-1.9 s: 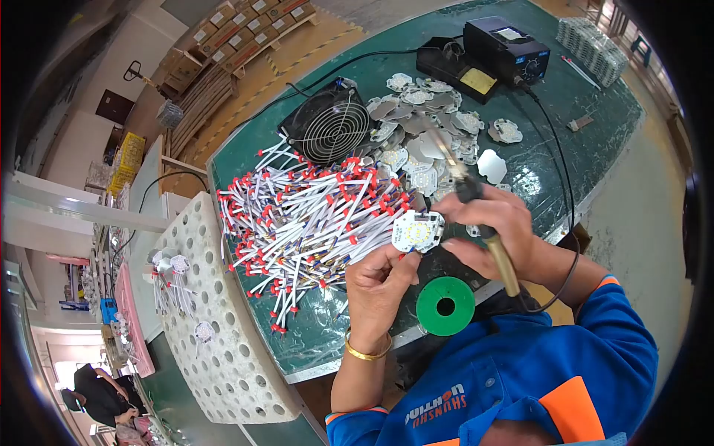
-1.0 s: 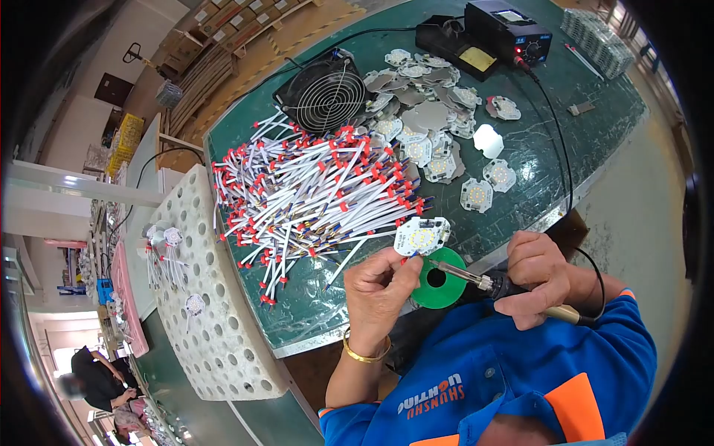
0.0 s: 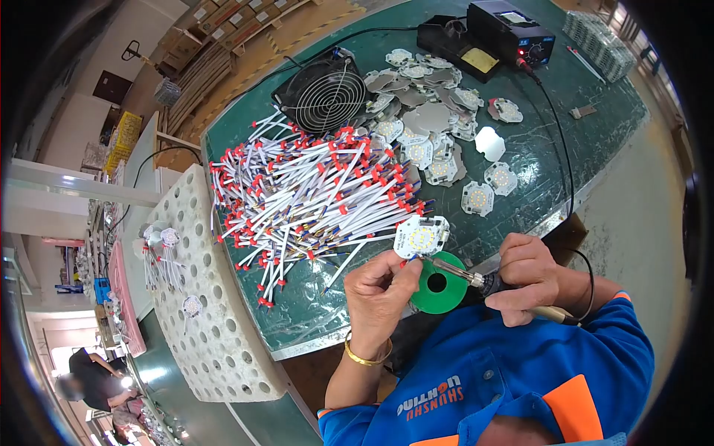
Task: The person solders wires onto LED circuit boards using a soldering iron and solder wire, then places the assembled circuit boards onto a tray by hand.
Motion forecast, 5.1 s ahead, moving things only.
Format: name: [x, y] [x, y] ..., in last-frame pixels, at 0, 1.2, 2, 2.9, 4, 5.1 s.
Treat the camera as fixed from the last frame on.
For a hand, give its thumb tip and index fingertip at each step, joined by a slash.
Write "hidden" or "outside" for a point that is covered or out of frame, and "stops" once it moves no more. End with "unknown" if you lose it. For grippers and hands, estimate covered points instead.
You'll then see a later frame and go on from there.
soldering iron: [493, 284] [493, 285] [469, 183] [444, 202] [499, 297] [494, 281]
white LED circuit board: [422, 235] [424, 238] [434, 234] [420, 226] [440, 246] [424, 233]
left hand: [415, 263]/[418, 257] [417, 262]/[418, 255] [423, 258]/[425, 254] [401, 243]/[403, 227] [412, 263]/[415, 249] [400, 250]/[400, 237]
right hand: [503, 294]/[494, 301] [503, 293]/[491, 304] [465, 228]/[466, 207] [431, 231]/[447, 222] [507, 305]/[496, 317] [507, 288]/[495, 292]

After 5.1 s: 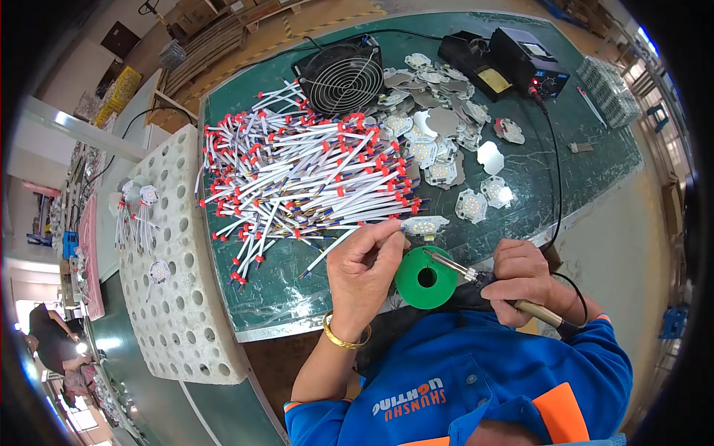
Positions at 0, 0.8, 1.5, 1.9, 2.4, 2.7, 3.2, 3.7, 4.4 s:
soldering iron: [486, 281] [481, 263] [484, 267] [481, 230] [476, 203] [472, 210] [457, 191] [487, 269] [504, 257]
white LED circuit board: [424, 225] [431, 220] [427, 223] [431, 227] [449, 236] [449, 249] [433, 231] [412, 228] [402, 222]
white wire with red connector: hidden hidden hidden hidden [403, 249] [418, 248] [406, 231] [386, 230] [376, 226]
left hand: [398, 239]/[399, 226] [401, 235]/[404, 221] [401, 232]/[404, 224] [403, 233]/[409, 224] [417, 252]/[411, 234] [422, 251]/[419, 237] [413, 225]/[417, 222] [386, 227]/[393, 227] [372, 222]/[385, 223]
right hand: [497, 290]/[489, 291] [486, 275]/[481, 276] [489, 278]/[481, 282] [477, 258]/[473, 250] [466, 231]/[480, 220] [470, 240]/[477, 229] [450, 220]/[459, 203] [494, 304]/[486, 288] [507, 293]/[500, 278]

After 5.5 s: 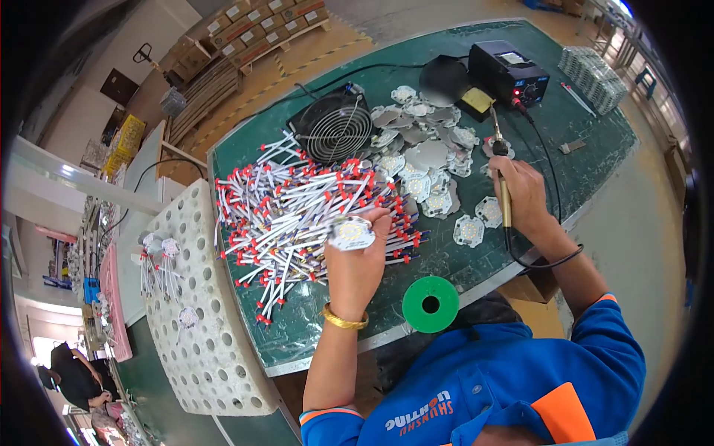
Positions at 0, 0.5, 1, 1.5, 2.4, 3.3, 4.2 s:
soldering iron: [500, 152] [506, 160] [455, 152] [419, 199] [471, 180] [461, 165] [441, 178]
white LED circuit board: [351, 233] [361, 209] [360, 208] [351, 212] [369, 215] [384, 211] [384, 207]
white LED circuit board: [489, 212] [476, 199] [419, 202] [420, 206] [423, 212] [422, 206] [415, 214]
white wire with red connector: hidden [393, 218] [387, 215] [375, 225] [394, 232] [410, 234] [403, 259]
left hand: [387, 220]/[384, 214] [399, 223]/[392, 218] [400, 221]/[399, 217] [387, 224]/[380, 221] [388, 232]/[397, 223] [400, 234]/[410, 226] [402, 227]/[403, 230]
right hand: [497, 178]/[497, 167] [487, 203]/[504, 182] [427, 204]/[450, 179] [416, 236]/[424, 220] [439, 214]/[467, 200] [430, 210]/[454, 190] [424, 220]/[440, 203]

